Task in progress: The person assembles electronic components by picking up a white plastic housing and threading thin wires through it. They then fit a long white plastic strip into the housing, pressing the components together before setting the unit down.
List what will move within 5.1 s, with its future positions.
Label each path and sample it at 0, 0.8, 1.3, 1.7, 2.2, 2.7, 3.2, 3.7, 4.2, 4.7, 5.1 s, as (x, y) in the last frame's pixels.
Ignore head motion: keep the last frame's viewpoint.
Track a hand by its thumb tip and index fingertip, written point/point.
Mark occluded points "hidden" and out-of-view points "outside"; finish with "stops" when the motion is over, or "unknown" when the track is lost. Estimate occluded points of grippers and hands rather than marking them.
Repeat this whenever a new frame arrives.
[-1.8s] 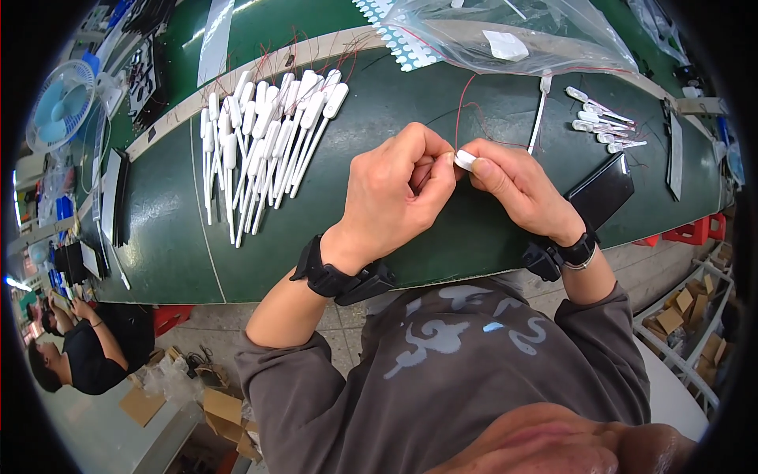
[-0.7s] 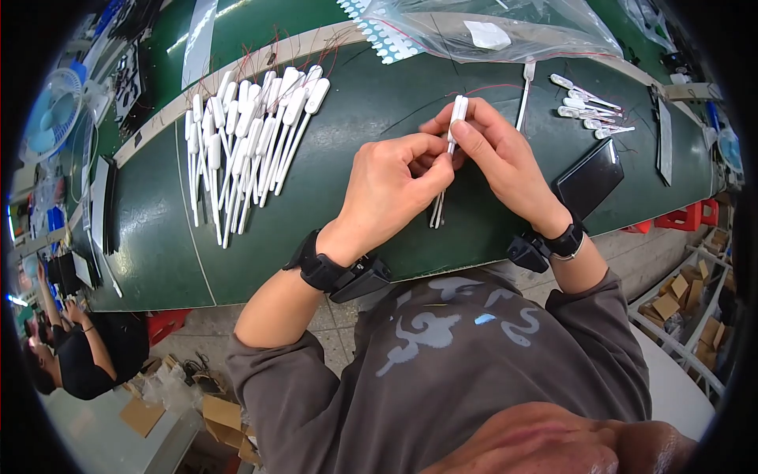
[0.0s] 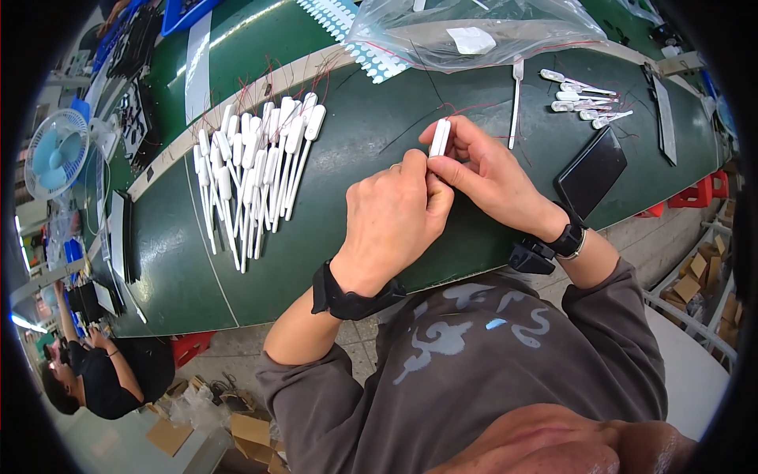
white plastic housing with thin wires: (434, 155) (438, 175) (437, 191) (437, 186) (444, 166) (437, 164) (430, 170) (407, 162) (404, 165) (412, 168) (413, 170)
long white plastic cover strip: (441, 156) (443, 175) (443, 190) (443, 186) (450, 166) (444, 164) (436, 170) (449, 170) (464, 153) (445, 138) (445, 138)
left hand: (432, 178)/(417, 181) (431, 160)/(425, 115) (428, 169)/(432, 139) (427, 170)/(433, 139) (442, 170)/(428, 125) (437, 173)/(436, 142) (427, 185)/(426, 136) (414, 167)/(416, 124) (410, 156)/(418, 126) (413, 157)/(434, 132) (411, 150)/(441, 139)
right hand: (434, 164)/(424, 142) (434, 174)/(414, 134) (439, 196)/(417, 156) (442, 193)/(420, 155) (446, 147)/(426, 111) (441, 148)/(426, 112) (434, 165)/(415, 123) (441, 152)/(420, 113) (451, 139)/(439, 105) (463, 124)/(444, 96) (459, 139)/(429, 111)

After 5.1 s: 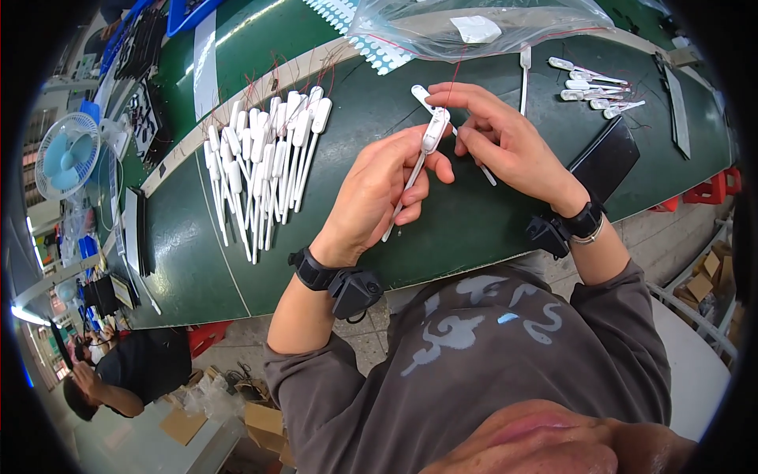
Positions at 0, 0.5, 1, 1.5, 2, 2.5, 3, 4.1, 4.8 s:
white plastic housing with thin wires: (420, 161) (409, 157) (424, 158) (431, 157) (433, 157) (434, 159) (431, 159) (434, 158) (435, 134)
left hand: (417, 141)/(449, 129) (416, 137)/(437, 128) (429, 148)/(449, 139) (440, 153)/(456, 147) (443, 151)/(458, 156) (440, 151)/(456, 161) (446, 153)/(455, 160) (441, 150)/(452, 167) (420, 143)/(409, 118)
right hand: (467, 129)/(435, 102) (468, 127)/(460, 116) (467, 119)/(462, 109) (465, 124)/(461, 109) (465, 125)/(460, 112) (463, 127)/(457, 114) (461, 131)/(454, 119) (457, 130)/(450, 126) (472, 101)/(471, 102)

